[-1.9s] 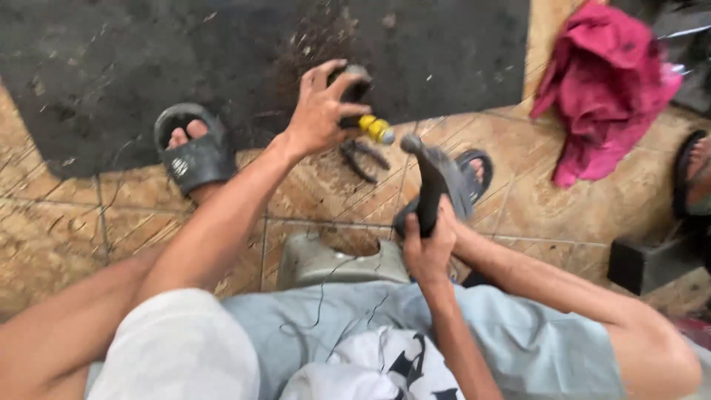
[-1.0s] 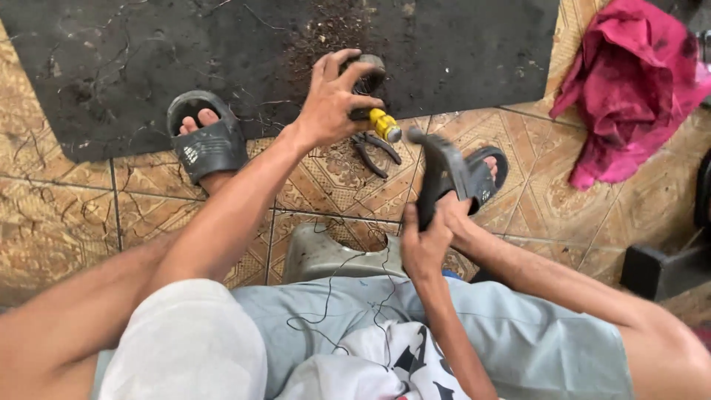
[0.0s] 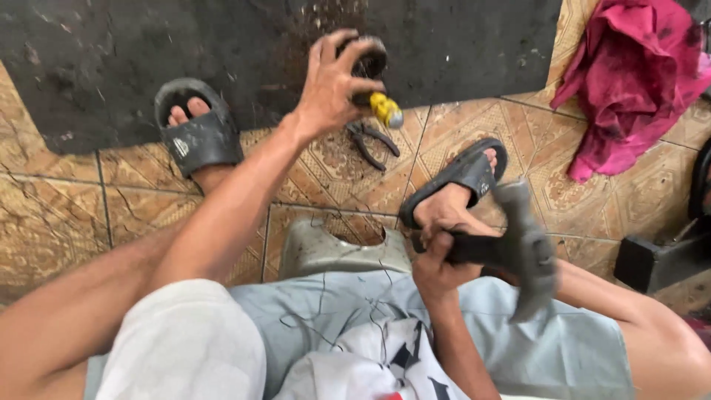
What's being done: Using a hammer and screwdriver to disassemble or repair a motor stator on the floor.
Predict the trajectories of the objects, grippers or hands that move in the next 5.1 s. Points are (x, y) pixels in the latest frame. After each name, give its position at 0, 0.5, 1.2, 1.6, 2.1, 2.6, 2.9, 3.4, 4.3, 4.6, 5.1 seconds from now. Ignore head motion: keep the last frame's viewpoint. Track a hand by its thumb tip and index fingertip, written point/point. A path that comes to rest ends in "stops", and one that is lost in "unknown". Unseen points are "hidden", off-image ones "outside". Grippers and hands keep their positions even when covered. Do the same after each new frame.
black-handled claw hammer: (489, 250) (435, 167) (431, 89) (477, 121) (459, 116) (459, 114) (455, 113) (438, 104) (456, 232) (460, 227) (457, 178)
yellow-handled screwdriver: (377, 100) (382, 92) (380, 96) (398, 109) (399, 117) (399, 116) (396, 117) (388, 111) (383, 110) stops
round metal motor stator: (362, 67) (370, 57) (363, 59) (362, 52) (367, 59) (369, 59) (370, 59) (368, 61) (366, 58) (367, 57) (370, 53)
left hand: (375, 114)/(380, 92) (379, 111)/(385, 83) (373, 107)/(380, 81) (372, 123)/(380, 75) (378, 125)/(383, 86) (378, 124)/(385, 91) (380, 124)/(387, 91) (370, 115)/(385, 97) (365, 107)/(382, 89) (361, 104)/(376, 89) (370, 102)/(383, 87)
right hand: (446, 237)/(436, 235) (411, 204)/(423, 196) (386, 118)/(411, 108) (421, 137)/(443, 140) (415, 141)/(437, 139) (415, 142)/(435, 138) (413, 143)/(432, 138) (399, 137)/(419, 122) (420, 230)/(419, 228) (427, 224)/(427, 222) (419, 187)/(431, 179)

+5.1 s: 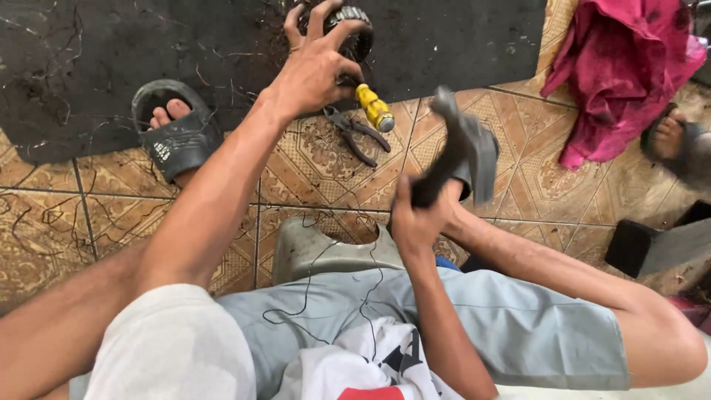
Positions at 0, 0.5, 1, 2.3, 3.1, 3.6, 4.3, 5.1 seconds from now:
black-handled claw hammer: (442, 167) (446, 111) (444, 114) (416, 176) (416, 169) (424, 169) (437, 94) (435, 108)
yellow-handled screwdriver: (364, 93) (371, 103) (375, 101) (358, 92) (361, 86) (347, 72) (363, 83) (371, 107)
round metal motor stator: (347, 40) (345, 43) (347, 39) (341, 29) (345, 25) (337, 25) (341, 27) (344, 42)
left hand: (350, 92)/(363, 75) (343, 107)/(361, 71) (353, 110)/(364, 73) (341, 99)/(361, 77) (342, 96)/(360, 72) (325, 82)/(348, 64) (352, 101)/(361, 70) (330, 109)/(353, 71)
right hand: (403, 178)/(416, 169) (396, 129)/(414, 134) (397, 131)/(413, 138) (395, 196)/(402, 195) (397, 190)/(402, 189) (400, 201)/(402, 204) (388, 114)/(407, 116) (391, 132)/(413, 129)

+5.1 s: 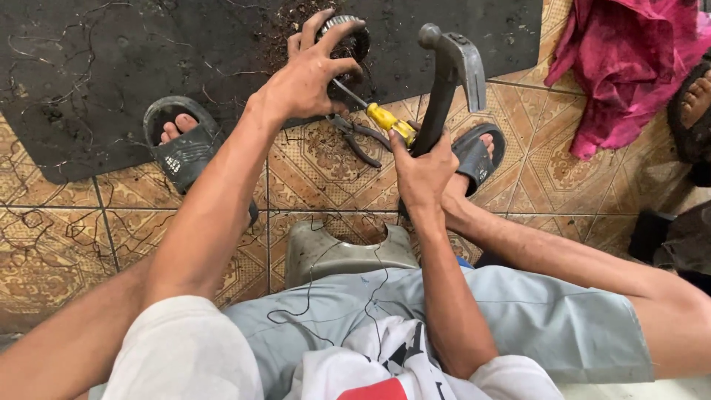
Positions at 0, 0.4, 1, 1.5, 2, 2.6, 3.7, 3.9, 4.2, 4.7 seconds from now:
black-handled claw hammer: (438, 107) (439, 105) (439, 108) (437, 108) (439, 110) (439, 107) (434, 104) (439, 106) (437, 94) (428, 44)
yellow-handled screwdriver: (373, 110) (373, 107) (374, 110) (373, 112) (373, 111) (375, 110) (372, 105) (371, 104) (369, 101) (365, 87)
round metal motor stator: (343, 47) (342, 42) (342, 41) (343, 39) (342, 39) (340, 35) (340, 34) (332, 31) (325, 35) (314, 51)
left hand: (334, 114)/(354, 74) (340, 115)/(353, 80) (340, 112)/(351, 82) (342, 107)/(351, 77) (341, 110)/(352, 73) (342, 111)/(353, 70) (345, 101)/(353, 76) (337, 98)/(344, 48) (309, 87)/(317, 37) (314, 47)/(321, 36)
right hand: (394, 134)/(417, 128) (395, 132)/(418, 128) (395, 134)/(419, 134) (394, 135)/(420, 135) (395, 134)/(420, 133) (396, 134)/(420, 134) (388, 132)/(405, 123) (384, 136)/(407, 123) (384, 127)/(409, 116) (389, 91)/(413, 79)

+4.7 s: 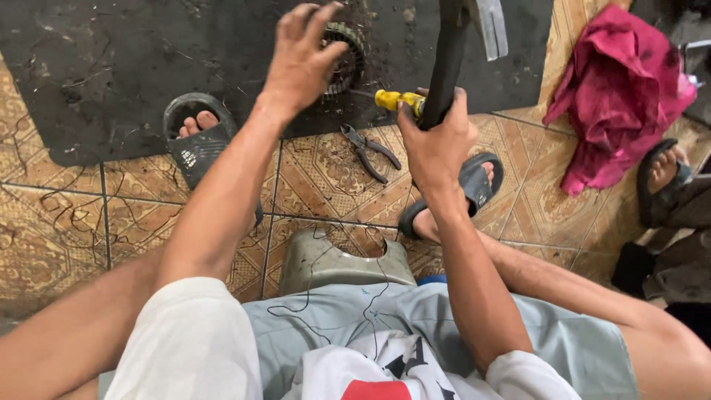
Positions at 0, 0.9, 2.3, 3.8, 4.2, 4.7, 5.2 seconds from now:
black-handled claw hammer: (447, 67) (497, 161) (464, 215) (434, 212) (433, 206) (432, 204) (411, 283)
yellow-handled screwdriver: (382, 99) (374, 120) (377, 124) (375, 114) (379, 117) (383, 118) (392, 129)
round metal motor stator: (332, 60) (325, 49) (350, 52) (328, 48) (341, 53) (340, 52) (350, 75)
left hand: (331, 57)/(339, 48) (411, 136)/(396, 136) (407, 136)/(392, 140) (406, 112)/(391, 122) (412, 125)/(399, 129) (414, 133)/(405, 133) (411, 157)/(410, 144)
right hand: (405, 106)/(429, 97) (459, 164)/(462, 166) (430, 219)/(422, 228) (420, 225)/(412, 232) (417, 220)/(410, 228) (414, 220)/(407, 228) (380, 270)/(389, 271)

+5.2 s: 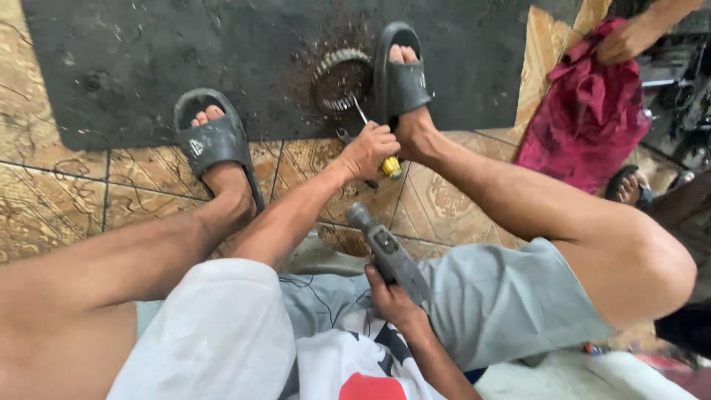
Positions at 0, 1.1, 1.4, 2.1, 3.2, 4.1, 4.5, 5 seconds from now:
black-handled claw hammer: (391, 267) (475, 222) (469, 225) (470, 227) (480, 271) (461, 240) (455, 239) (476, 254)
yellow-handled screwdriver: (375, 140) (397, 131) (396, 129) (395, 131) (395, 131) (385, 132) stops
left hand: (392, 166)/(391, 153) (427, 140)/(418, 135) (428, 139)/(419, 134) (423, 139)/(418, 135) (425, 147)/(413, 143) (421, 144)/(412, 147) (416, 143)/(407, 143) (419, 149)/(409, 139)
right hand: (364, 250)/(371, 261) (454, 237)/(445, 242) (448, 241)/(441, 246) (450, 242)/(444, 245) (451, 256)/(437, 256) (440, 248)/(426, 248) (436, 245)/(423, 247) (454, 257)/(440, 244)

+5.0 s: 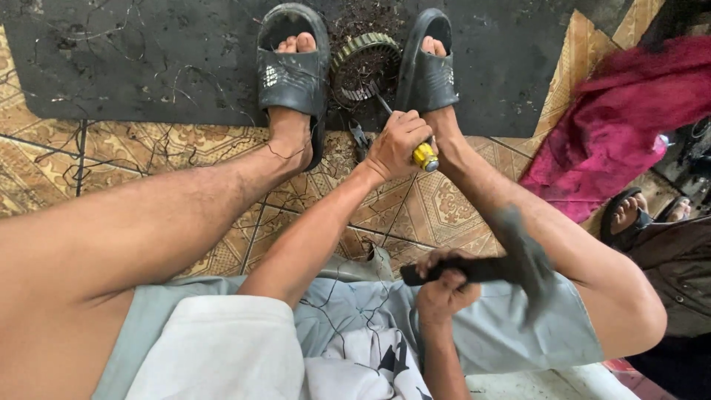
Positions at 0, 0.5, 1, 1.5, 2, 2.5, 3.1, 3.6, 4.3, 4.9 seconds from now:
black-handled claw hammer: (484, 270) (435, 218) (482, 268) (494, 265) (449, 241) (446, 232) (443, 237) (449, 245) (475, 261) (453, 233)
yellow-handled screwdriver: (407, 132) (405, 133) (415, 120) (407, 122) (414, 122) (406, 133) (414, 122) (385, 155) (418, 147) (399, 125)
round metal motor stator: (367, 67) (367, 67) (367, 67) (367, 67) (367, 67) (367, 67) (367, 67) (389, 84) (406, 80) (385, 63)
left hand: (435, 153)/(426, 141) (437, 144)/(428, 139) (441, 137)/(435, 130) (438, 133)/(432, 130) (443, 127)/(432, 125) (412, 164)/(421, 149) (429, 146)/(433, 129) (392, 175)/(398, 171) (434, 169)/(440, 159) (413, 150)/(418, 134)
right hand: (463, 270)/(446, 254) (431, 230)/(422, 248) (432, 238)/(425, 248) (469, 254)/(445, 254) (445, 236)/(423, 246) (436, 237)/(414, 250) (438, 236)/(415, 250) (444, 242)/(421, 253) (474, 255)/(445, 256) (447, 234)/(421, 241)

